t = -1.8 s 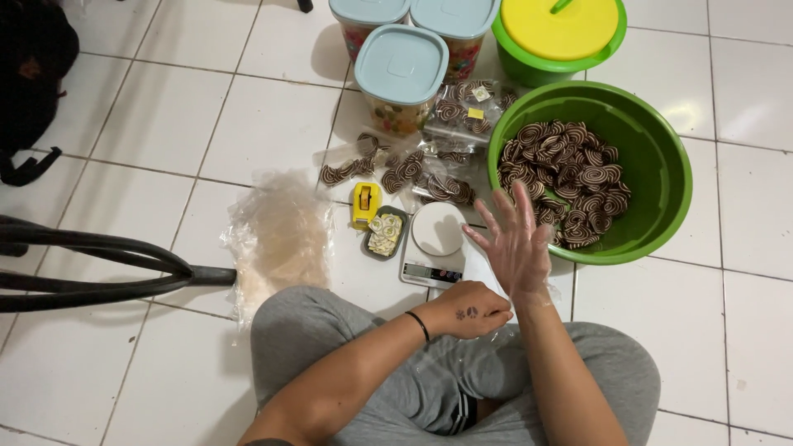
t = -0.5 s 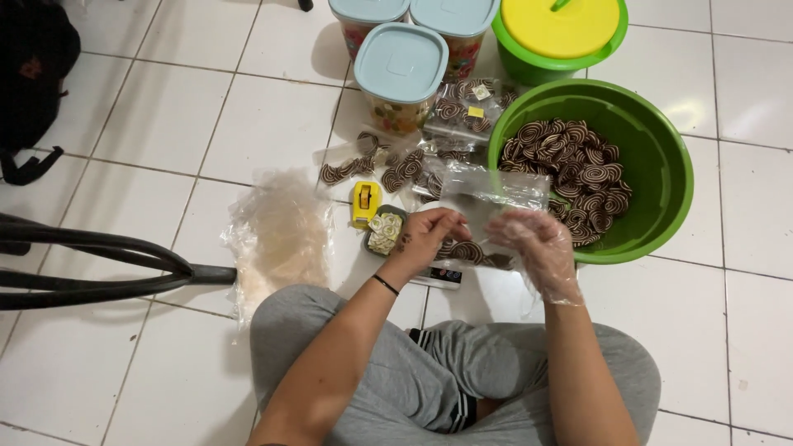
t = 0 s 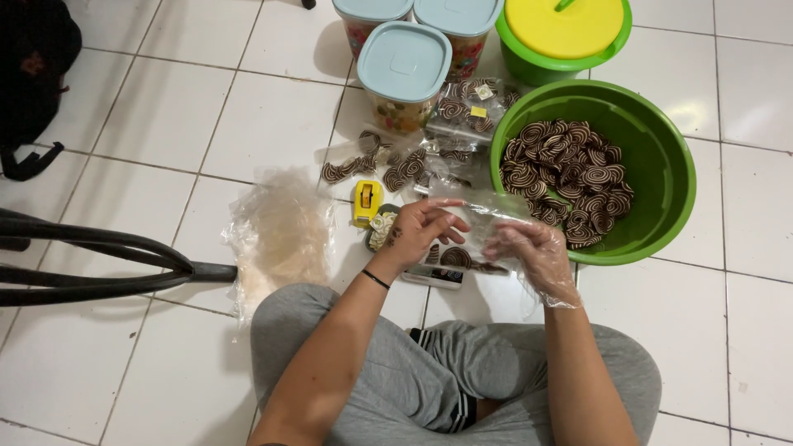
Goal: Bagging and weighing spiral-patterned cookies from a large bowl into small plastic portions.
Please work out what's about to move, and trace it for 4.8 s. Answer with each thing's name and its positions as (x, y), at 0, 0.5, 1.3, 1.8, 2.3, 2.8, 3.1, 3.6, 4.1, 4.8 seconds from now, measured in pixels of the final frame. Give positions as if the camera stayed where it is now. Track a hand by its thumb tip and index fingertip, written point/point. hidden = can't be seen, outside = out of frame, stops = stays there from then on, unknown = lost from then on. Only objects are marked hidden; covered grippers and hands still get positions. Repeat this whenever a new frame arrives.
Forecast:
clear bag of spiral cookies: (473, 235) (477, 236) (474, 238) (468, 254) (468, 252) (477, 243) (476, 242) (476, 241) (474, 240) (466, 248)
left hand: (454, 217)/(465, 203) (450, 220)/(460, 214) (451, 227)/(452, 219) (462, 250)/(469, 237) (454, 233)/(460, 232) (447, 220)/(458, 216) (445, 223)/(458, 217) (450, 230)/(454, 217) (445, 221)/(450, 215) (460, 238)/(467, 233)
right hand: (505, 233)/(499, 225) (505, 235)/(503, 223) (497, 239)/(498, 227) (475, 257)/(472, 250) (488, 254)/(486, 249) (511, 231)/(511, 223) (516, 237)/(514, 223) (507, 234)/(506, 219) (496, 240)/(500, 220) (481, 253)/(485, 226)

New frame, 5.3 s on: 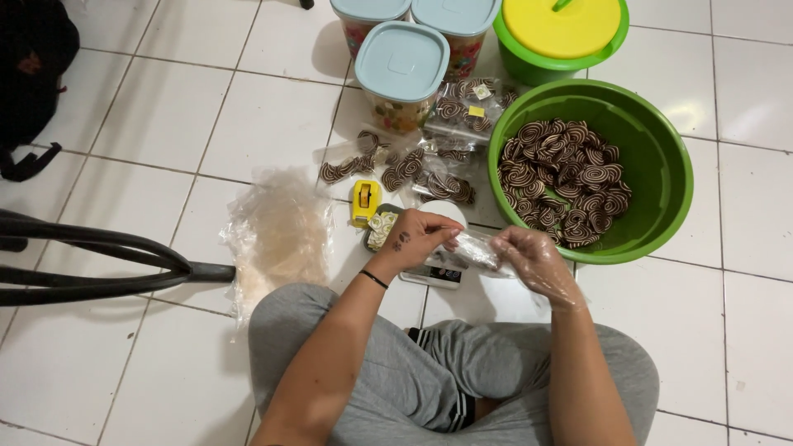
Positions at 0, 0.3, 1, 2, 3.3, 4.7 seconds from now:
left hand: (455, 232)/(461, 228) (450, 223)/(456, 217) (451, 229)/(456, 218) (463, 255)/(468, 251) (455, 233)/(458, 219) (446, 233)/(452, 221)
right hand: (496, 244)/(493, 253) (503, 241)/(501, 239) (518, 238)/(521, 226) (483, 268)/(478, 253) (500, 244)/(497, 231) (501, 246)/(501, 235)

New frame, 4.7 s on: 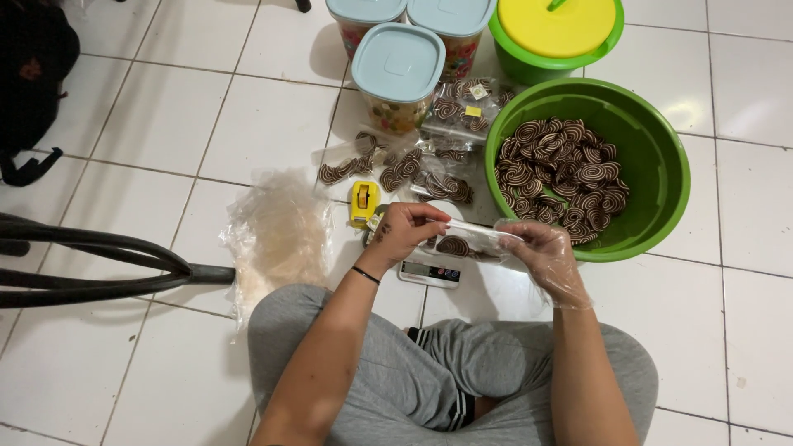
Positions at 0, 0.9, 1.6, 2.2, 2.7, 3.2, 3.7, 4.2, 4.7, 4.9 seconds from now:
clear bag of spiral cookies: (471, 242) (466, 259) (452, 272) (437, 270) (446, 262) (430, 270) (417, 265) (372, 165) stops
left hand: (443, 232)/(448, 220) (456, 245)/(459, 241) (451, 259)/(456, 255) (429, 241)/(440, 232) (436, 246)/(441, 233) (422, 251)/(426, 242) (365, 218)/(358, 215) (371, 211)/(367, 217) (355, 206)/(361, 216) (351, 204)/(357, 213)
right hand: (498, 244)/(498, 232) (486, 243)/(485, 237) (474, 273)/(470, 264) (465, 261)/(463, 245) (468, 259)/(461, 245) (452, 269)/(449, 253) (430, 257)/(432, 250) (367, 173)/(377, 170) (368, 198)/(373, 196) (365, 199)/(372, 195)

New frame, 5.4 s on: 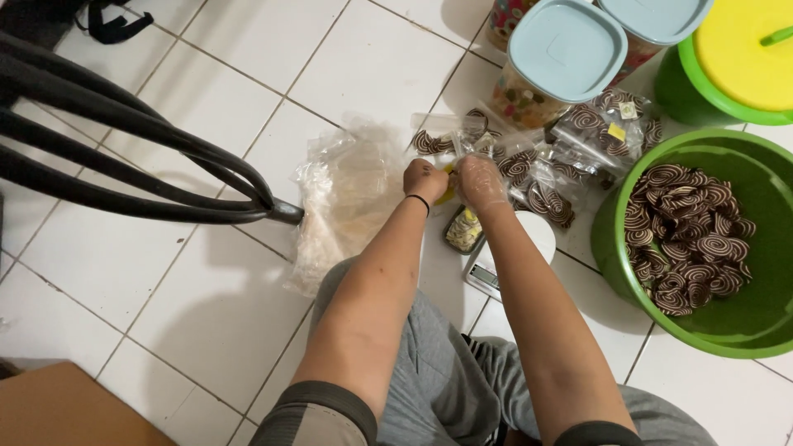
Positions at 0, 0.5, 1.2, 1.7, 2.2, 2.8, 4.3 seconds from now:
clear bag of spiral cookies: (471, 146) (472, 145) (475, 145) (476, 145) (485, 141) (521, 216) (576, 298)
yellow tape dispenser: (446, 182) (446, 184) (445, 183) (441, 184) (441, 185) hidden (464, 211)
left hand: (434, 176)/(437, 186) (442, 173)/(439, 177) (427, 185)/(423, 184) (418, 188)/(418, 190) (421, 185)/(421, 189) (513, 203)/(520, 181) (575, 294)/(580, 241)
right hand: (456, 182)/(461, 178) (452, 179)/(459, 177) (456, 180)/(460, 176) (457, 179)/(460, 178) (454, 174)/(455, 178) (527, 217)/(526, 228) (587, 296)/(590, 283)

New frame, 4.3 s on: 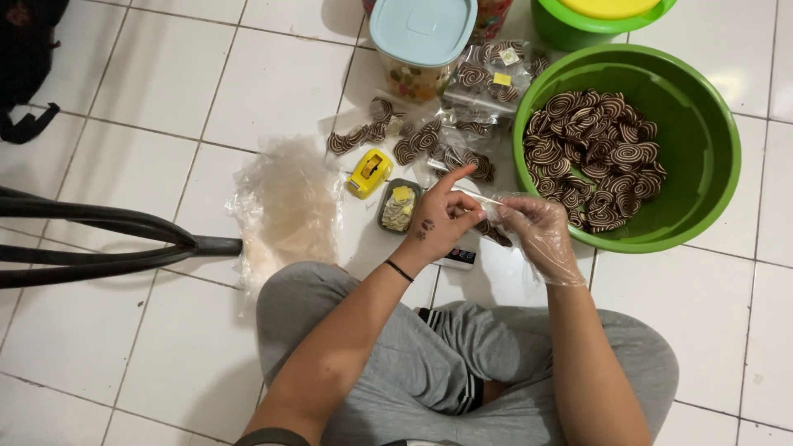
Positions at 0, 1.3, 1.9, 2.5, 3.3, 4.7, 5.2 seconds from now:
clear bag of spiral cookies: (484, 219) (476, 234) (470, 231) (466, 244) (450, 247) (384, 95) (368, 76)
left hand: (480, 215)/(472, 168) (474, 213)/(473, 213) (471, 215)/(474, 214) (464, 223)/(468, 226) (445, 223)/(449, 226) (328, 92)/(315, 82) (329, 93)/(316, 79)
right hand: (494, 214)/(494, 203) (497, 224)/(496, 220) (485, 223)/(484, 216) (477, 235)/(470, 234) (463, 236)/(464, 230) (404, 121)/(411, 118) (384, 79)/(374, 54)

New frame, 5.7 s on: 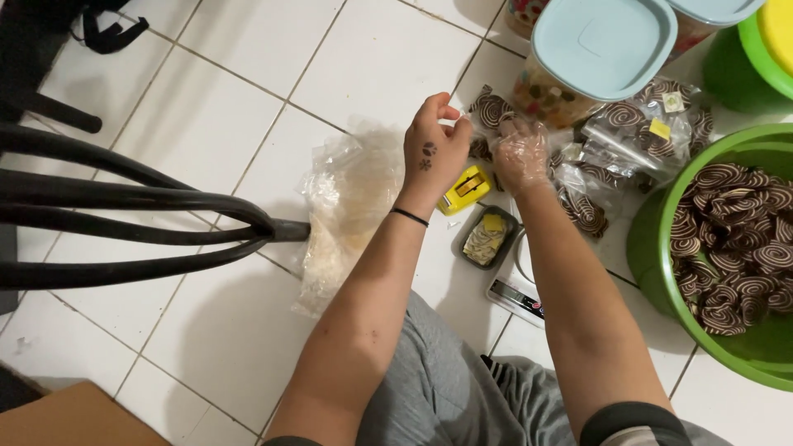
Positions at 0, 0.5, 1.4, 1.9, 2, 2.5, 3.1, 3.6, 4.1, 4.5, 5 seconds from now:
clear bag of spiral cookies: (477, 146) (454, 134) (463, 136) stops
empty clear plastic bag: hidden hidden hidden hidden hidden (373, 226) (374, 236) (383, 235) (405, 249) (521, 236) (613, 293)
left hand: (464, 124)/(449, 101) (454, 158)/(450, 133) (460, 159)/(464, 132) (413, 155)/(415, 135) (384, 172)/(379, 149) (361, 205)/(342, 191) (350, 208)/(349, 196) (360, 217)/(341, 200) (399, 209)/(398, 210) (494, 175)/(493, 176) (579, 242)/(576, 247)
right hand: (502, 145)/(499, 152) (494, 155)/(498, 152) (503, 176)/(506, 158) (420, 230)/(423, 201) (383, 252)/(384, 202) (375, 228)/(375, 225) (392, 228)/(401, 189) (396, 215)/(400, 216) (420, 220)/(419, 218) (545, 278)/(542, 270) (696, 298)/(694, 303)

